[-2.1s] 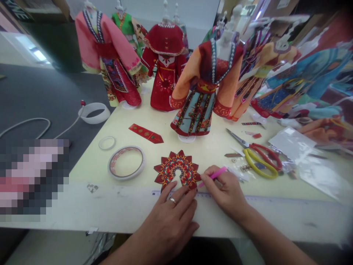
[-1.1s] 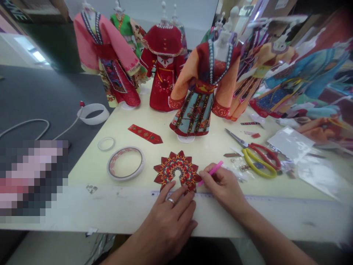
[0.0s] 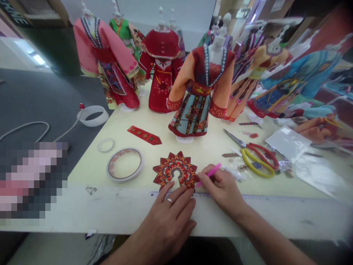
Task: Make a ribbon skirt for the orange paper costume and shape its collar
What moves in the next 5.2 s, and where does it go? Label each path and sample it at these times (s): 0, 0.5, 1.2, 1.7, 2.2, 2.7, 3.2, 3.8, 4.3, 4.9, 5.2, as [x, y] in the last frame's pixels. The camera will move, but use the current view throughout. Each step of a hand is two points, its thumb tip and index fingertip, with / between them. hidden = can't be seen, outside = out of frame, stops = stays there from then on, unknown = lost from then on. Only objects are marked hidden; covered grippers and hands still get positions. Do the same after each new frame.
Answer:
red patterned petal-edged collar: [176, 169] [176, 169] [176, 169] [177, 169] [163, 175] [164, 184] [164, 187] [171, 181] [177, 177] stops
pink craft pen: [210, 174] [210, 173] [214, 171] [216, 170] [217, 176] [200, 204] [190, 197] [194, 182] [231, 179] [224, 205] [223, 206]
left hand: [193, 219]/[198, 204] [193, 217]/[198, 203] [193, 218]/[198, 203] [190, 216]/[197, 202] [183, 196]/[190, 198] [162, 202]/[169, 194] [151, 206]/[157, 195] [153, 212]/[161, 202] [175, 206]/[183, 200] [192, 205]/[196, 203] [190, 206]/[196, 210]
right hand: [200, 173]/[203, 183] [201, 173]/[203, 182] [205, 170]/[208, 181] [208, 164]/[212, 176] [211, 168]/[214, 183] [192, 200]/[182, 196] [187, 194]/[179, 191] [192, 179]/[186, 180] [231, 169]/[211, 164] [225, 188]/[214, 207] [222, 189]/[212, 207]

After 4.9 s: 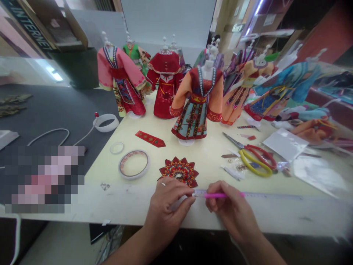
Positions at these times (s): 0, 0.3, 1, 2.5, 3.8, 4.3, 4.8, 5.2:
pink craft pen: [220, 196] [220, 197] [220, 198] [204, 208] [228, 212] [222, 201] [212, 200] [214, 196]
left hand: [192, 196]/[196, 193] [191, 197]/[195, 199] [192, 196]/[195, 203] [186, 188]/[188, 196] [180, 180]/[183, 180] [187, 184]/[193, 187] [190, 186]/[194, 203] [190, 191]/[192, 206]
right hand: [221, 182]/[212, 197] [218, 183]/[210, 198] [217, 183]/[209, 200] [218, 222]/[205, 214] [222, 203]/[211, 200] [211, 197]/[205, 190] [205, 195]/[196, 191] [204, 195]/[199, 192]

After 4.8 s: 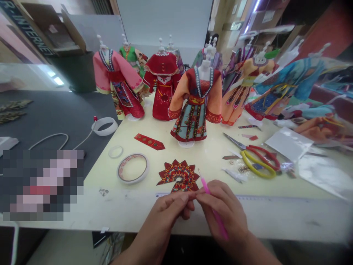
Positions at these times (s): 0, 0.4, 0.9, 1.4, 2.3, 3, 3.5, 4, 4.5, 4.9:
pink craft pen: [213, 207] [215, 202] [203, 202] [197, 203] [194, 208] [201, 205] [203, 209] [215, 211] [253, 200] [239, 188]
left hand: [189, 192]/[194, 210] [190, 196]/[192, 213] [179, 217]/[187, 208] [170, 219]/[176, 216] [182, 227]/[188, 210] [186, 232]/[187, 213] [185, 231]/[187, 212] [185, 231]/[186, 215] [185, 228]/[192, 215] [204, 221]/[208, 211]
right hand: [206, 201]/[196, 198] [205, 201]/[199, 199] [200, 200]/[191, 198] [196, 201]/[185, 199] [193, 204]/[185, 206] [199, 202]/[189, 200] [203, 208]/[191, 205] [212, 206]/[201, 203] [240, 196]/[233, 190] [228, 184]/[225, 186]

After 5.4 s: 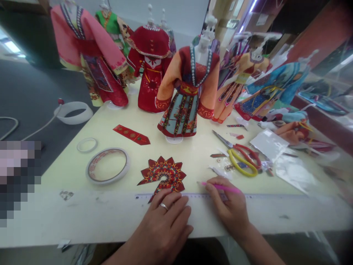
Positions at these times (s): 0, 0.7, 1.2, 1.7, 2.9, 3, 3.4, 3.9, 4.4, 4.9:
pink craft pen: [220, 187] [220, 187] [221, 188] [220, 188] [226, 192] [227, 195] [200, 214] [188, 209] [186, 207] [185, 206]
left hand: [189, 220]/[194, 211] [189, 223]/[195, 213] [190, 221]/[195, 211] [189, 221]/[195, 211] [189, 224]/[195, 215] [182, 227]/[190, 217] [141, 230]/[151, 219] [147, 230]/[155, 219] stops
right hand: [210, 184]/[206, 187] [211, 184]/[207, 186] [211, 184]/[206, 187] [211, 185]/[206, 187] [213, 188]/[209, 188] [213, 191]/[210, 191] [188, 213]/[183, 214] [177, 209]/[171, 211] [176, 208]/[171, 210] [175, 206]/[170, 209]

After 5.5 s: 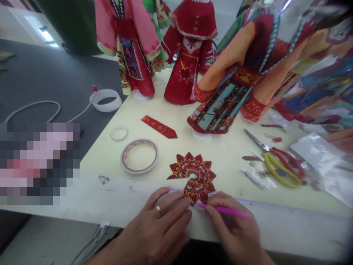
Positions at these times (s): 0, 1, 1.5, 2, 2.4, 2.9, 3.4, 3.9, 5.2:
pink craft pen: [224, 210] [223, 211] [228, 218] [228, 218] [224, 216] [222, 214] stops
left hand: [184, 228]/[192, 217] [178, 232]/[194, 213] [179, 231]/[195, 211] [178, 232]/[194, 204] [179, 231]/[191, 211] [179, 228]/[193, 208] [185, 227]/[193, 203] [181, 218]/[191, 200] [192, 196]/[190, 202]
right hand: [210, 207]/[207, 210] [210, 208]/[206, 211] [213, 213]/[209, 218] [213, 213]/[209, 219] [211, 211]/[206, 216] [209, 211]/[203, 212] [208, 211]/[203, 212] [208, 211]/[204, 213] [209, 211]/[206, 216]

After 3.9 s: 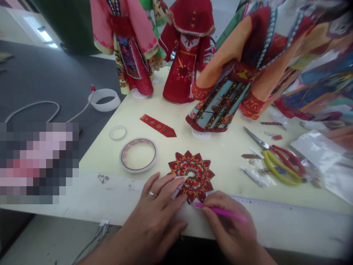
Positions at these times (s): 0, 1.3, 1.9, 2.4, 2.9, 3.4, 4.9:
pink craft pen: [220, 211] [220, 212] [220, 214] [228, 223] [245, 226] [300, 222] [276, 192]
left hand: [179, 216]/[190, 198] [190, 194]/[189, 200] [190, 195]/[189, 200] [191, 194]/[189, 200] [191, 193]/[194, 202] [201, 217]/[209, 197] [212, 217]/[219, 208]
right hand: [207, 209]/[203, 211] [208, 209]/[204, 214] [208, 210]/[205, 215] [213, 216]/[208, 223] [225, 217]/[221, 222] [267, 206]/[268, 206] [262, 185]/[259, 187]

